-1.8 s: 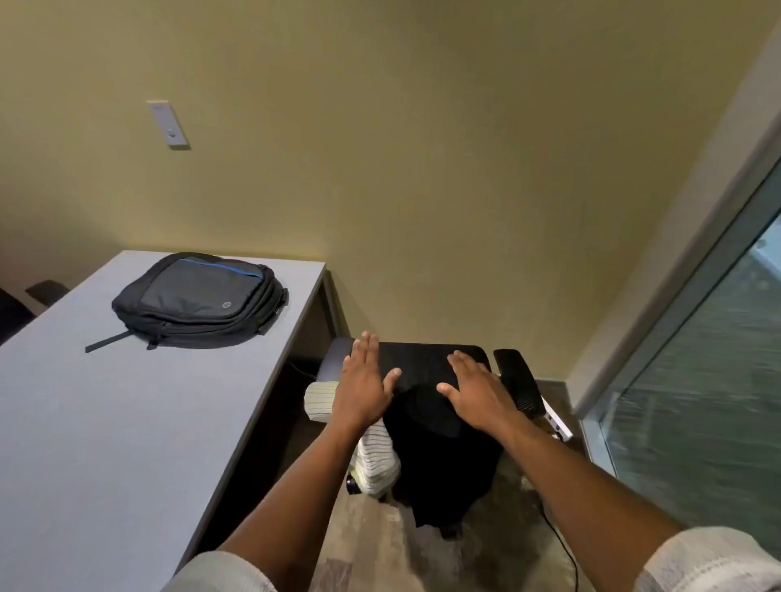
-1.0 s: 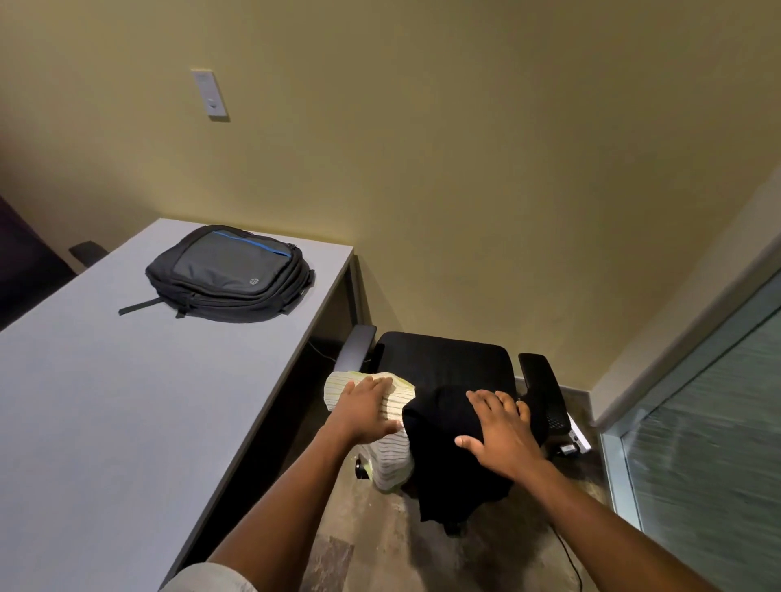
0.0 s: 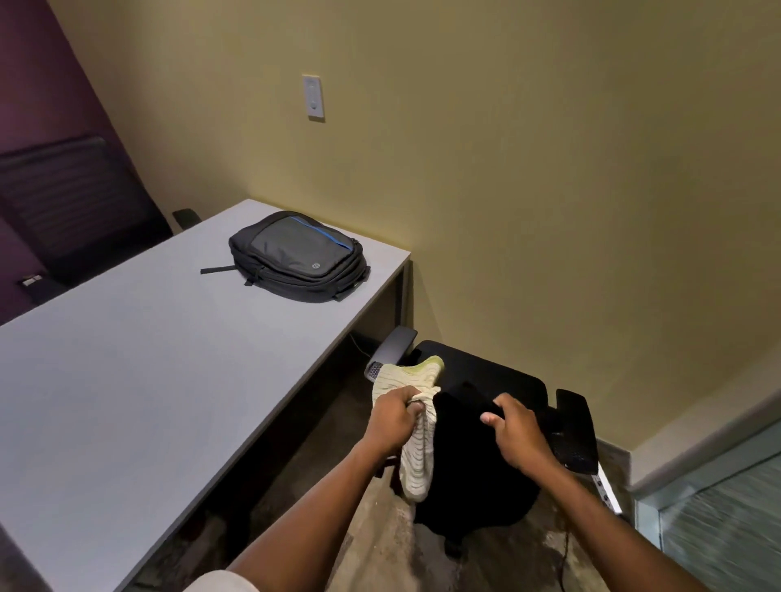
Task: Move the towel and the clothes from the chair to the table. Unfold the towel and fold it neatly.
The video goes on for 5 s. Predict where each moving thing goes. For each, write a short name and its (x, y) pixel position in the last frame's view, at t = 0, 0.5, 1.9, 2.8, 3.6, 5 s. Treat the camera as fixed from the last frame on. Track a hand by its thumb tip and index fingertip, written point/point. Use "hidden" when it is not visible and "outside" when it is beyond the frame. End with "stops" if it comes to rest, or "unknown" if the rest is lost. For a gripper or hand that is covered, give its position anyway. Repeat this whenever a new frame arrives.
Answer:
green and white striped towel: (412, 415) (378, 398) (14, 217) (81, 281) (95, 307) (142, 349)
black shirt with white logo: (476, 458) (423, 439) (112, 273) (122, 273) (109, 282) (87, 277)
left hand: (419, 405)/(421, 410) (388, 385)/(389, 389) (48, 214)/(21, 207) (92, 288)/(95, 282) (122, 325)/(111, 314) (172, 366)/(181, 364)
right hand: (483, 414)/(490, 414) (407, 377)/(406, 380) (48, 199)/(56, 205) (130, 269)/(118, 266) (148, 307)/(126, 299) (181, 351)/(182, 348)

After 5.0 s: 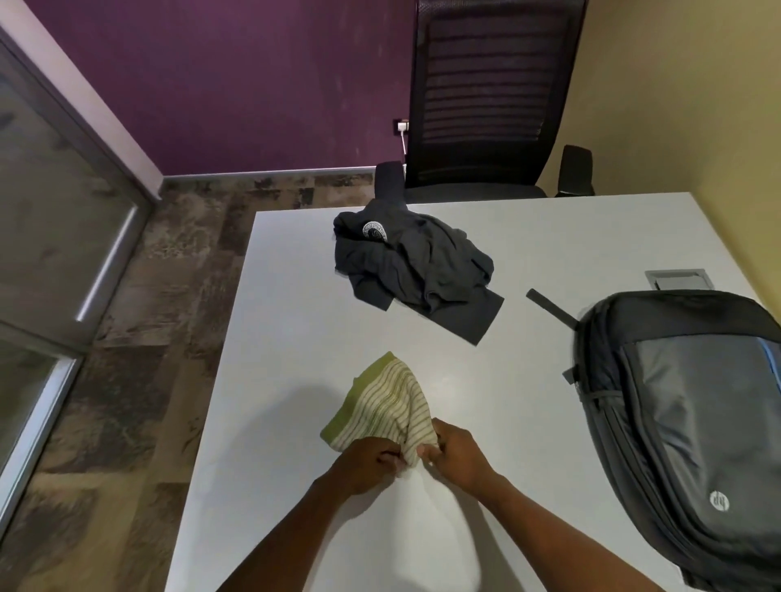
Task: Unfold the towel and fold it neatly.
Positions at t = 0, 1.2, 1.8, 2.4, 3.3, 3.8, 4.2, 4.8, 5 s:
green and white striped towel: (384, 409) (377, 425) (379, 402) (353, 406) (372, 305) (398, 419) (390, 483) (382, 534) (382, 531)
left hand: (393, 462)/(402, 469) (347, 351)/(331, 321) (356, 413)/(362, 363) (301, 332)/(328, 354) (152, 213)/(159, 215) (214, 440)/(230, 435) (246, 566)/(253, 558) outside outside/(233, 582)
right hand: (417, 446)/(421, 445) (383, 376)/(378, 361) (394, 348)/(408, 306) (402, 371)/(411, 321) (621, 225)/(639, 191) (568, 451)/(574, 438) (539, 580)/(536, 569) outside outside

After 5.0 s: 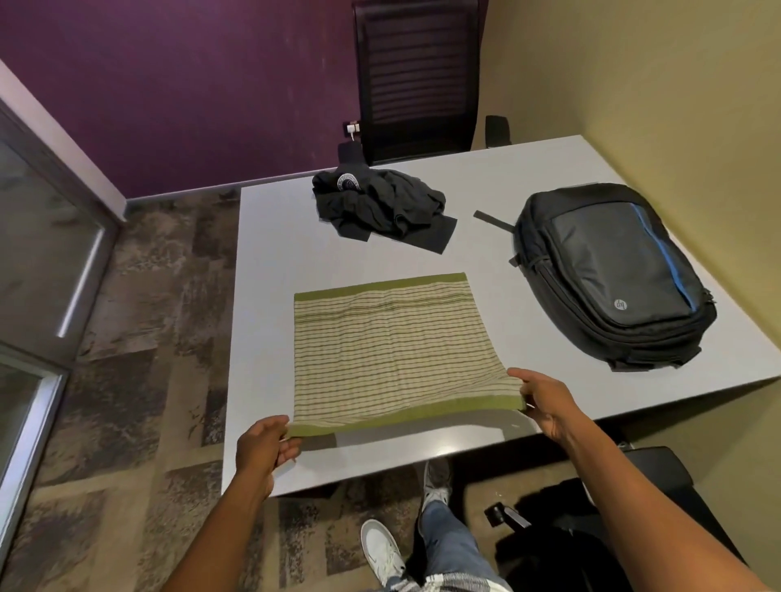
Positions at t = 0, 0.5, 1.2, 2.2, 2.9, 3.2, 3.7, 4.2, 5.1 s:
green and white striped towel: (393, 354) (390, 331) (390, 310) (387, 312) (383, 330) (387, 340) (390, 353) (401, 357) (398, 349)
left hand: (282, 428)/(284, 419) (288, 372)/(285, 361) (293, 288)/(293, 294) (361, 326)/(346, 300) (350, 367)/(327, 342) (350, 397)/(330, 375) (335, 419)/(337, 398) (339, 464)/(339, 428) (339, 473)/(336, 441)
right hand: (523, 394)/(508, 377) (498, 347)/(499, 332) (481, 270)/(483, 278) (417, 313)/(420, 293) (464, 332)/(465, 310) (411, 380)/(406, 363) (422, 418)/(409, 388) (424, 497)/(417, 448) (420, 429)/(411, 430)

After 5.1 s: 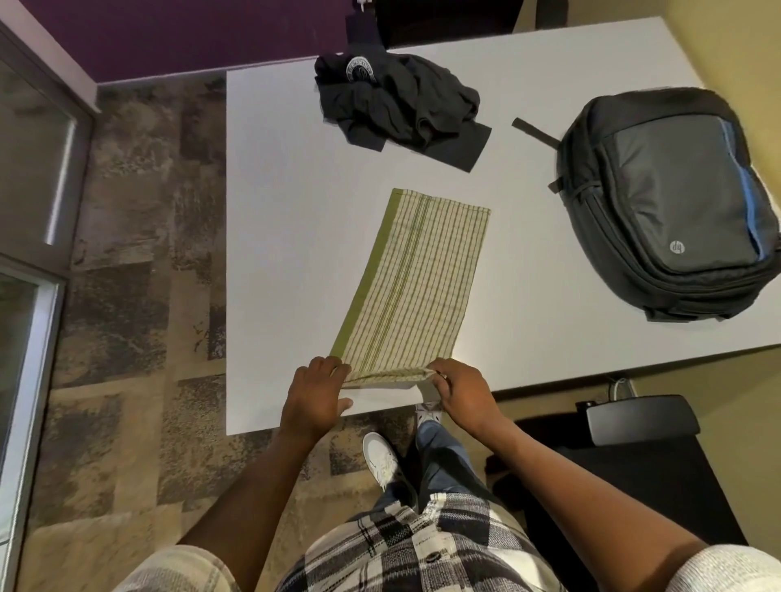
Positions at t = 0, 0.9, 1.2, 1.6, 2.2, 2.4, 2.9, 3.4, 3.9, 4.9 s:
green and white striped towel: (415, 286) (422, 268) (427, 253) (431, 240) (438, 234) (440, 231) (426, 258) (417, 288) (412, 310) (413, 279)
left hand: (346, 409)/(344, 378) (350, 290)/(348, 285) (365, 244)/(365, 239) (386, 191)/(386, 189) (401, 187)/(391, 173) (425, 219)/(419, 192) (416, 294)/(403, 253) (381, 350)/(384, 332) (371, 358)/(374, 361) (363, 267)/(360, 267)
right hand: (435, 373)/(425, 373) (469, 313)/(464, 322) (485, 269)/(481, 272) (494, 222)/(491, 228) (502, 215)/(500, 207) (487, 215)/(483, 206) (457, 284)/(457, 265) (467, 348)/(465, 331) (470, 372)/(464, 358) (475, 267)/(470, 262)

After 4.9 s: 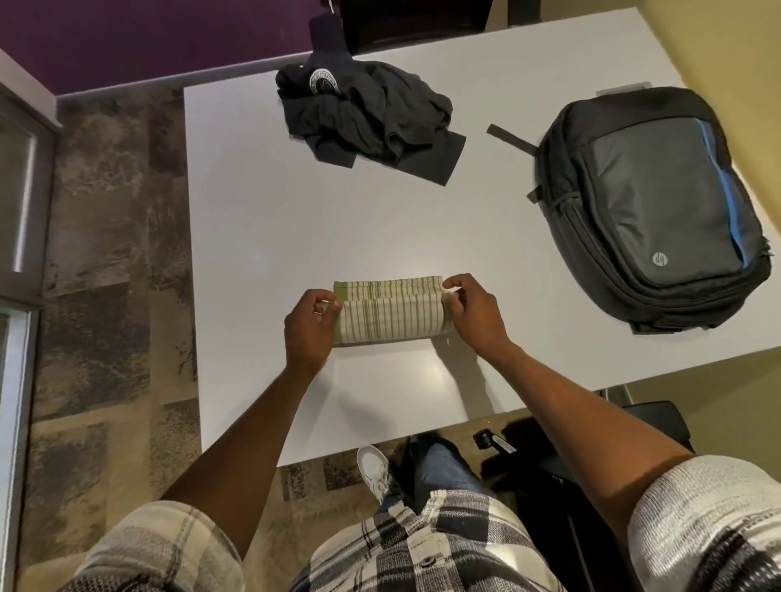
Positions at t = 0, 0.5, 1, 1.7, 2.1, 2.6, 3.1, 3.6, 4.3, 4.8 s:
green and white striped towel: (388, 311) (390, 302) (387, 300) (380, 307) (377, 313) (370, 351) (375, 355) (408, 309) (481, 191) (496, 128)
left hand: (335, 302)/(331, 301) (339, 268)/(342, 273) (368, 288)/(357, 259) (360, 333)/(340, 304) (327, 333)/(314, 329) (317, 377)/(304, 366) (324, 384)/(311, 377) (360, 330)/(349, 325) (457, 218)/(447, 218) (477, 161)/(471, 160)
right hand: (452, 295)/(447, 289) (442, 264)/(440, 261) (417, 271)/(416, 252) (422, 325)/(437, 298) (424, 330)/(432, 316) (421, 373)/(429, 353) (424, 372)/(430, 369) (457, 320)/(458, 320) (533, 161)/(529, 160) (545, 93)/(546, 90)

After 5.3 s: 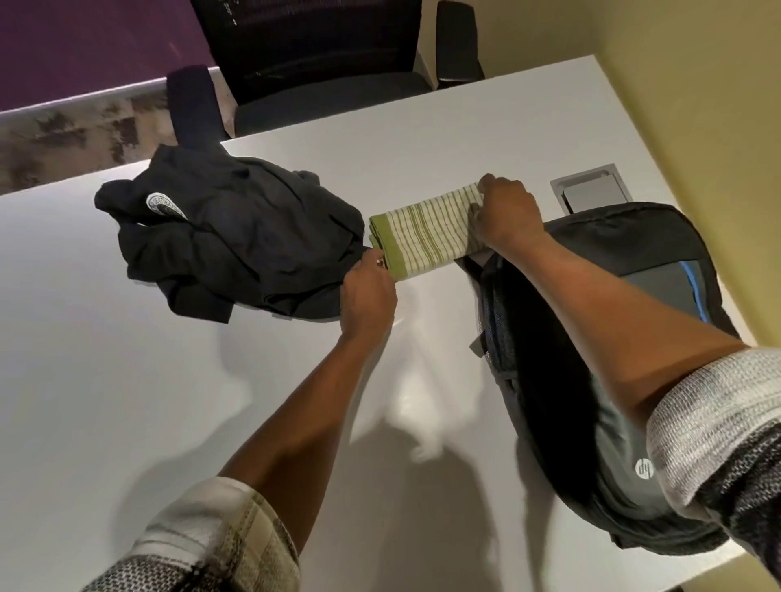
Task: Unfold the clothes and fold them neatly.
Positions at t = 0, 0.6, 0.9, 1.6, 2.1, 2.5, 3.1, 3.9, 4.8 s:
black shirt with white logo: (238, 236) (244, 252) (244, 311) (212, 497) (214, 503) (222, 493) (227, 515) (217, 536) outside
left hand: (376, 270)/(380, 259) (266, 303)/(276, 279) (265, 377)/(264, 361) outside/(272, 571) outside outside/(96, 561) (140, 565)/(94, 497) (17, 585)/(43, 570) unknown
right hand: (482, 212)/(482, 194) (365, 317)/(358, 288) (349, 395)/(339, 358) (338, 581)/(332, 526) outside outside (348, 538)/(347, 541) outside/(248, 523) unknown

